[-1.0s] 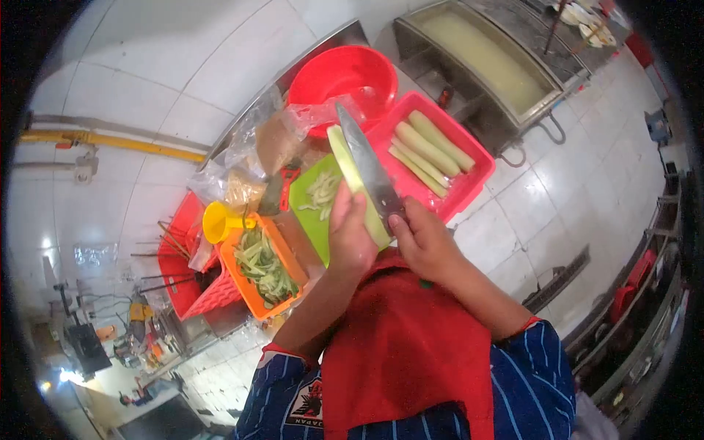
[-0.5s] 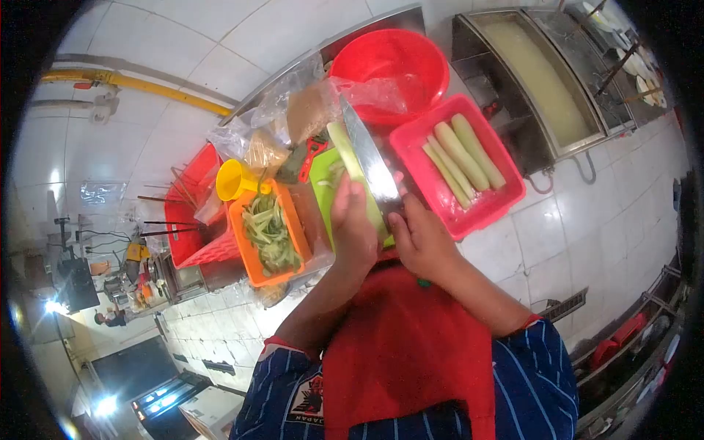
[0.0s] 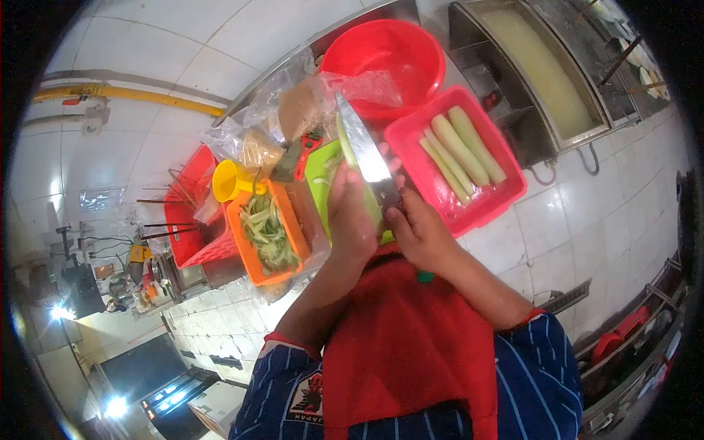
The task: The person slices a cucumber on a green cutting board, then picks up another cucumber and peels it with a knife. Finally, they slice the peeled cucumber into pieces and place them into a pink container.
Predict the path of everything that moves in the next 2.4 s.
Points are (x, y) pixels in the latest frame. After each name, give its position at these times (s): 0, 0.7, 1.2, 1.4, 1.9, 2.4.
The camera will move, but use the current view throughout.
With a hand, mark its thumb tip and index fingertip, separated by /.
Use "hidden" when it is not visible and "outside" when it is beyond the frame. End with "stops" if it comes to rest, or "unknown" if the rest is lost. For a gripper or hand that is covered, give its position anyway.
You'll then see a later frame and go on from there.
large kitchen knife: (366, 156) (364, 156) (359, 165) (357, 168) (352, 172) (337, 181)
peeled cucumber piece: (354, 165) (360, 175) (358, 183) (356, 187) (348, 193) (333, 212)
left hand: (350, 166)/(360, 142) (337, 161)/(361, 137) (332, 174)/(362, 143) (329, 178)/(362, 144) (329, 184)/(352, 149) (288, 223)/(334, 154)
right hand: (389, 212)/(393, 202) (388, 215)/(383, 200) (388, 224)/(382, 212) (385, 228)/(380, 217) (378, 231)/(371, 216) (364, 237)/(364, 232)

